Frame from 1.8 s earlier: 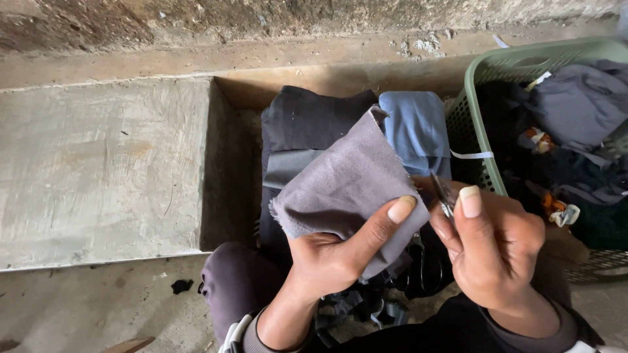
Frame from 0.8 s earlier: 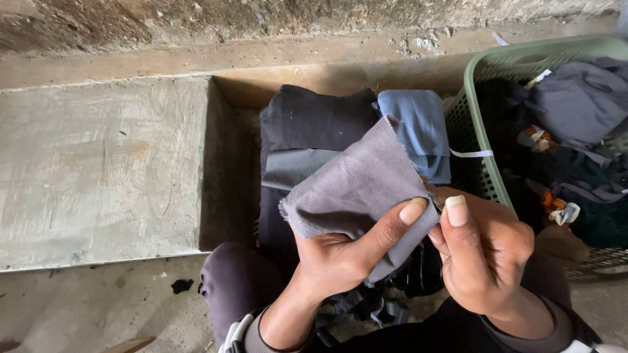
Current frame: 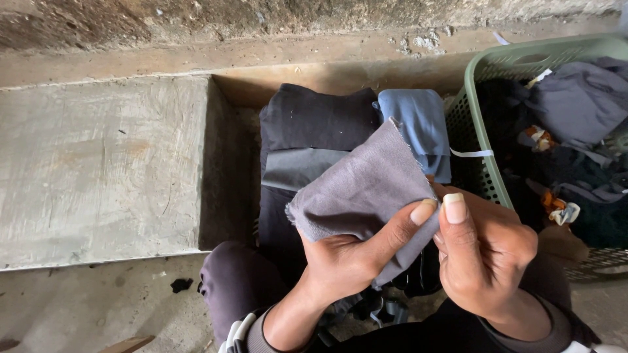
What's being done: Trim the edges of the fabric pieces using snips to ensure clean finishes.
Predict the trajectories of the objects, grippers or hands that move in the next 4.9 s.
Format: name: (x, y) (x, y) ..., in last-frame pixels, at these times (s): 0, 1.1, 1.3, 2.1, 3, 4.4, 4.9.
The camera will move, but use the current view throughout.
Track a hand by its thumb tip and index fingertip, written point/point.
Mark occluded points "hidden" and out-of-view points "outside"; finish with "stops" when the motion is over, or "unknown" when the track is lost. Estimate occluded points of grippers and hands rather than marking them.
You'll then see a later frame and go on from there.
left hand: (426, 205)/(423, 211) (405, 200)/(387, 210) (405, 206)/(400, 201) (416, 203)/(393, 227) (418, 199)/(391, 225) (416, 198)/(386, 213) (414, 198)/(385, 214)

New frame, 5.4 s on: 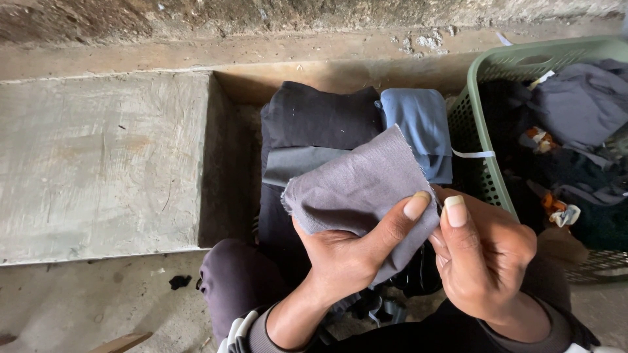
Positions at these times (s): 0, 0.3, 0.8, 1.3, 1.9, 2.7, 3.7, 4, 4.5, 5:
lavender-grey fabric piece: (363, 190) (363, 190) (364, 190) (365, 189) (366, 189) (367, 190) (354, 179) (360, 181) (372, 182) (374, 184)
small metal thread snips: hidden hidden hidden hidden hidden hidden (452, 211) (437, 214) (444, 206) (446, 206)
left hand: (419, 196)/(385, 219) (416, 197)/(382, 219) (419, 195)/(388, 214) (419, 198)/(384, 212) (420, 198)/(386, 208) (423, 200)/(385, 213) (402, 192)/(379, 194) (414, 200)/(379, 186) (376, 201)/(399, 191) (391, 216)/(423, 204)
right hand: (451, 207)/(456, 261) (449, 208)/(457, 260) (448, 205)/(455, 257) (447, 205)/(459, 258) (449, 204)/(449, 255) (448, 204)/(459, 255) (480, 197)/(453, 239) (452, 200)/(450, 254) (459, 199)/(457, 254) (463, 200)/(449, 250)

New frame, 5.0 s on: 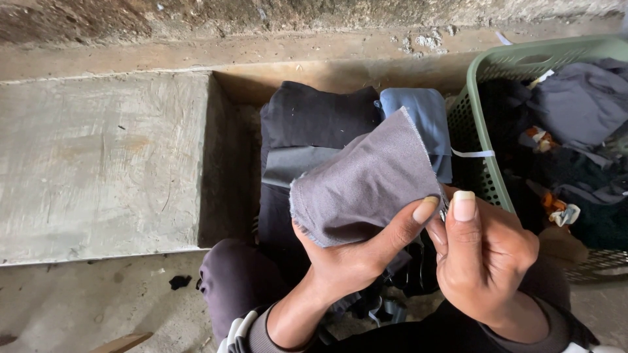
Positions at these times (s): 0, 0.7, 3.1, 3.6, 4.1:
small metal thread snips: (444, 206) (444, 206) (457, 201) (448, 205) (485, 196)
left hand: (389, 215)/(422, 204) (363, 216)/(416, 204) (351, 208)/(428, 214) (431, 219)/(424, 204) (321, 200)/(431, 208)
right hand: (462, 200)/(447, 250) (461, 200)/(443, 249) (471, 197)/(450, 250) (464, 198)/(454, 251) (448, 192)/(437, 215)

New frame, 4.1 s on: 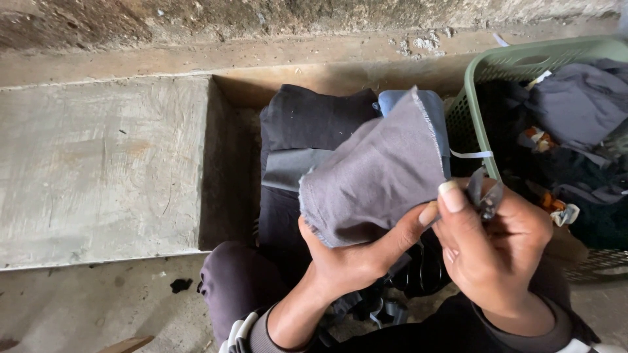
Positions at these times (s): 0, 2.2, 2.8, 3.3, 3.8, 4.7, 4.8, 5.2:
lavender-grey fabric piece: (381, 176) (365, 165) (364, 166) (367, 166) (380, 170) stops
small metal thread snips: (484, 196) (442, 199) (437, 197) (439, 198) (447, 194) stops
left hand: (322, 202)/(431, 209) (330, 188)/(416, 207) (404, 232)/(418, 203) (367, 217)/(420, 210) (431, 216)/(424, 201) (430, 217)/(415, 215) (431, 214)/(413, 216) (432, 215)/(417, 209)
right hand: (447, 192)/(436, 216) (456, 191)/(448, 248) (452, 193)/(442, 246) (454, 192)/(441, 245) (464, 190)/(449, 246) stops

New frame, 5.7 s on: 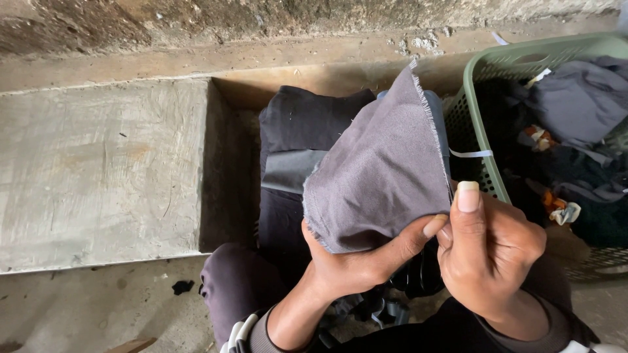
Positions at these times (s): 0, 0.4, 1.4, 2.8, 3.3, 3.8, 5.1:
lavender-grey fabric piece: (383, 169) (384, 168) (346, 160) (352, 173) (352, 167) stops
small metal thread snips: (451, 192) (452, 192) (458, 221) (476, 191) (439, 214) (440, 211) (437, 205)
left hand: (434, 215)/(414, 216) (434, 216)/(417, 209) (380, 218)/(356, 160) (409, 214)/(392, 203) (310, 193)/(402, 210) (325, 196)/(398, 207) (299, 201)/(412, 206)
right hand: (467, 191)/(451, 242) (466, 189)/(446, 240) (417, 211)/(429, 218) (485, 203)/(440, 183) (460, 201)/(457, 252) (454, 204)/(460, 256) (452, 201)/(449, 253)

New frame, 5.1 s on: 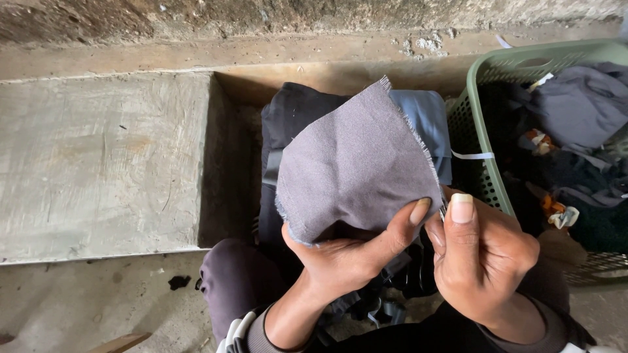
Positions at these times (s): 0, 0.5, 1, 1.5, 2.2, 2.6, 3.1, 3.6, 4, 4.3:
lavender-grey fabric piece: (357, 165) (357, 165) (356, 164) (343, 161) (356, 178) (356, 176) (365, 176) stops
small metal thread snips: (444, 206) (443, 207) (441, 206) (466, 212) (476, 223) (441, 217) (443, 206) stops
left hand: (301, 198)/(416, 206) (304, 201)/(414, 202) (301, 203)/(413, 199) (292, 194)/(393, 195) (400, 198)/(374, 182) (407, 201)/(373, 192) (377, 209)/(391, 213) (323, 210)/(407, 201) (319, 208)/(412, 202) (310, 202)/(412, 201)
right hand: (460, 201)/(454, 253) (460, 201)/(449, 253) (460, 200)/(448, 251) (421, 207)/(434, 211) (448, 244)/(445, 217) (457, 209)/(418, 222) (461, 206)/(449, 262) stops

